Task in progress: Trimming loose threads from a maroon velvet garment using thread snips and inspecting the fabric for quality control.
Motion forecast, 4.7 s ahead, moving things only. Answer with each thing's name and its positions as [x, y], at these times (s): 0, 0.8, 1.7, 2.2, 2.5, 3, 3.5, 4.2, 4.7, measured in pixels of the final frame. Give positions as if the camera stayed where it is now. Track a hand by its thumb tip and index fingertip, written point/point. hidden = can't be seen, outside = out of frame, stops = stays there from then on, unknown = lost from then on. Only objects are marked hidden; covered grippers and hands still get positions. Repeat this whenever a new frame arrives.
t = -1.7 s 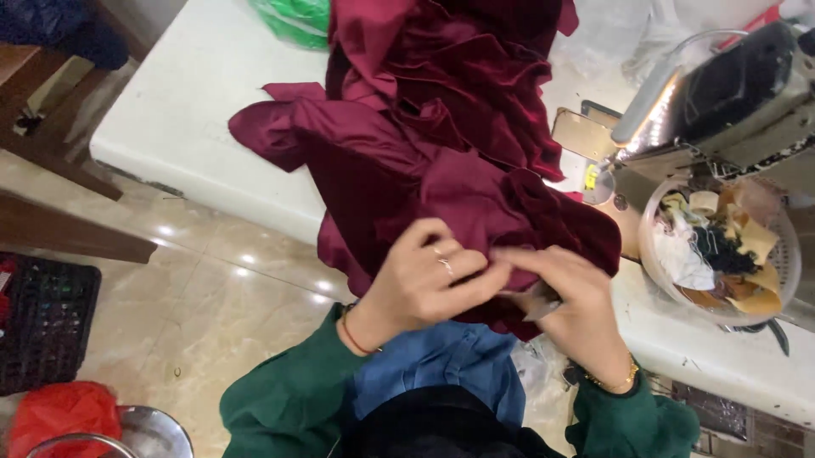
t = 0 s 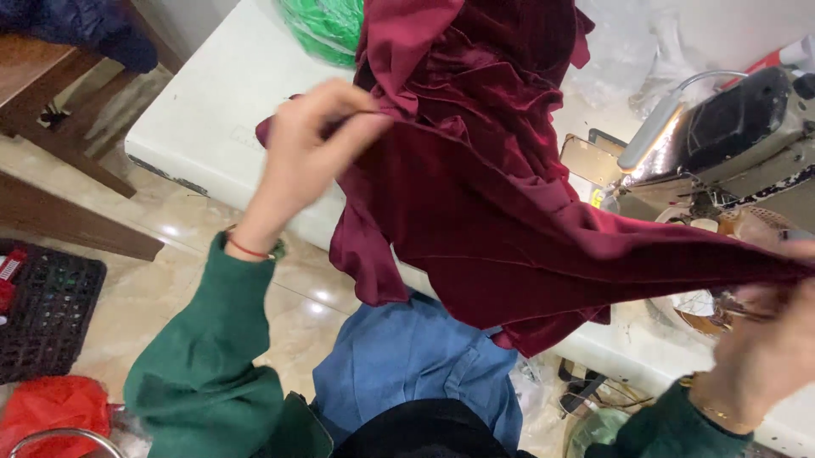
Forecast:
small maroon velvet piece: [497, 235] [555, 222] [614, 188] [599, 164] [595, 187] [537, 247] [565, 253] [555, 263] [561, 269]
metal thread snips: hidden [736, 205] outside outside outside [572, 246] [630, 269] [539, 233] [622, 255]
left hand: [388, 122]/[380, 126] [499, 112]/[484, 129] [474, 74]/[473, 81] outside/[394, 24] [427, 32]/[445, 6] [500, 171]/[511, 158] [537, 215]/[547, 210] [549, 208]/[547, 226] [570, 223]/[570, 244]

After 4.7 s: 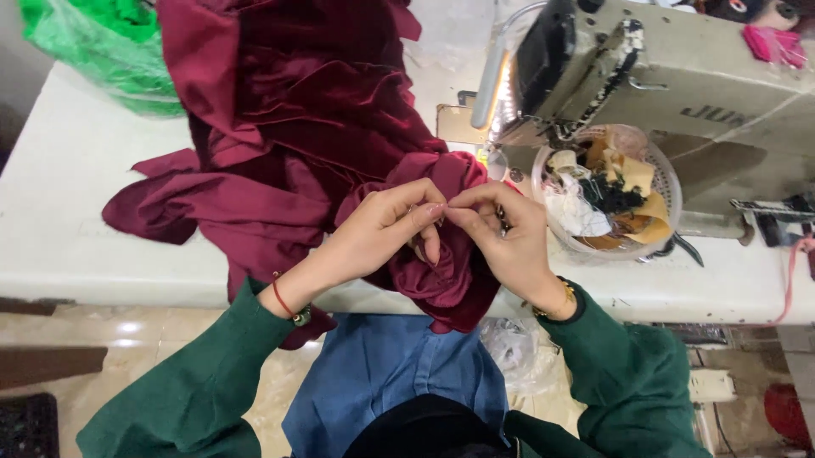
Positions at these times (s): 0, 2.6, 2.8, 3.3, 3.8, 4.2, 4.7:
small maroon velvet piece: [439, 254] [339, 308] [420, 367] [387, 379] stops
maroon fabric piece, matte side out: [236, 210] [236, 210] [236, 210] [236, 210] [211, 201] [220, 136] [214, 231]
metal thread snips: [499, 216] hidden hidden [633, 323] [599, 298] [555, 291] [513, 289]
left hand: [440, 204]/[449, 223] outside [141, 451]/[162, 404] [256, 274]/[266, 261] [173, 202]/[172, 164] [114, 77]/[96, 60] [241, 141]/[204, 84]
right hand: [442, 210]/[445, 196] [688, 251]/[672, 237] [766, 305]/[734, 318] [613, 328]/[592, 311] [578, 302]/[556, 287] [534, 297]/[511, 280] [490, 302]/[468, 285]

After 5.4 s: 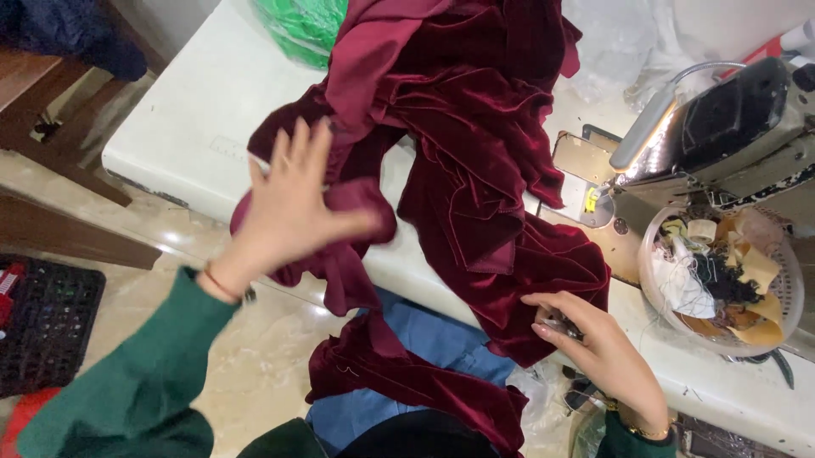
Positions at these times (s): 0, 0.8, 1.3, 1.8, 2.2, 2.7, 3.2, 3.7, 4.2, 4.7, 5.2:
maroon fabric piece, matte side out: [325, 204] [233, 74] [216, 98] stops
large maroon velvet garment: [478, 153] [474, 105] [464, 123] [464, 123] [464, 123] [467, 144] [462, 139] [472, 147] [472, 147] [477, 168] [478, 166]
metal thread snips: [558, 326] [528, 236] [567, 265] [492, 279] [457, 252] [568, 256] [405, 217] [400, 220] [583, 275] [510, 283] [495, 286]
left hand: [380, 213]/[327, 117] [307, 100]/[313, 31] [322, 86]/[321, 77] [348, 212]/[350, 211] [365, 199]/[353, 184] [388, 188]/[401, 192] [388, 232]/[399, 234] [400, 237]/[408, 242] [497, 280]/[496, 289] [490, 290]/[485, 290] [490, 295]/[487, 295]
right hand: [535, 327]/[519, 298] [532, 237]/[514, 212] [565, 268]/[541, 247] [477, 286]/[473, 266] [444, 261]/[446, 246] [550, 260]/[556, 242] [406, 219]/[416, 212] [410, 215]/[417, 214] [562, 275]/[578, 261] [515, 289]/[525, 278] [498, 287]/[512, 293]

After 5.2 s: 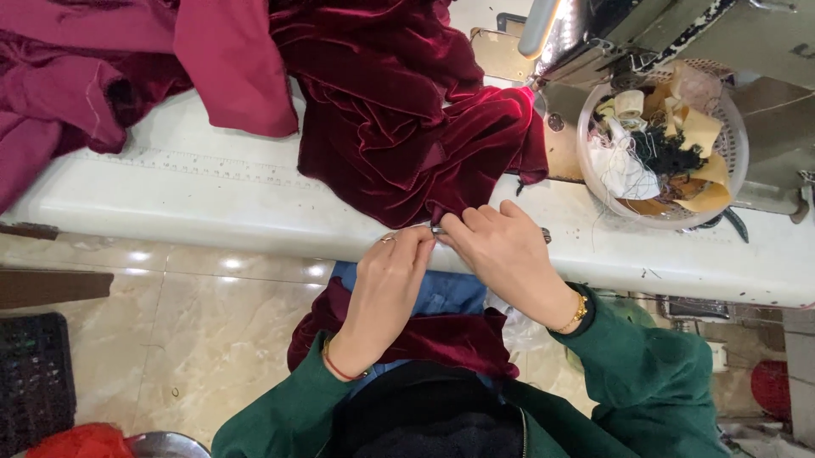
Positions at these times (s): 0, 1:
large maroon velvet garment: [376, 102] [370, 78]
left hand: [432, 242]/[430, 243] [616, 190]/[640, 187]
right hand: [441, 231]/[459, 232] [510, 217]/[509, 221]

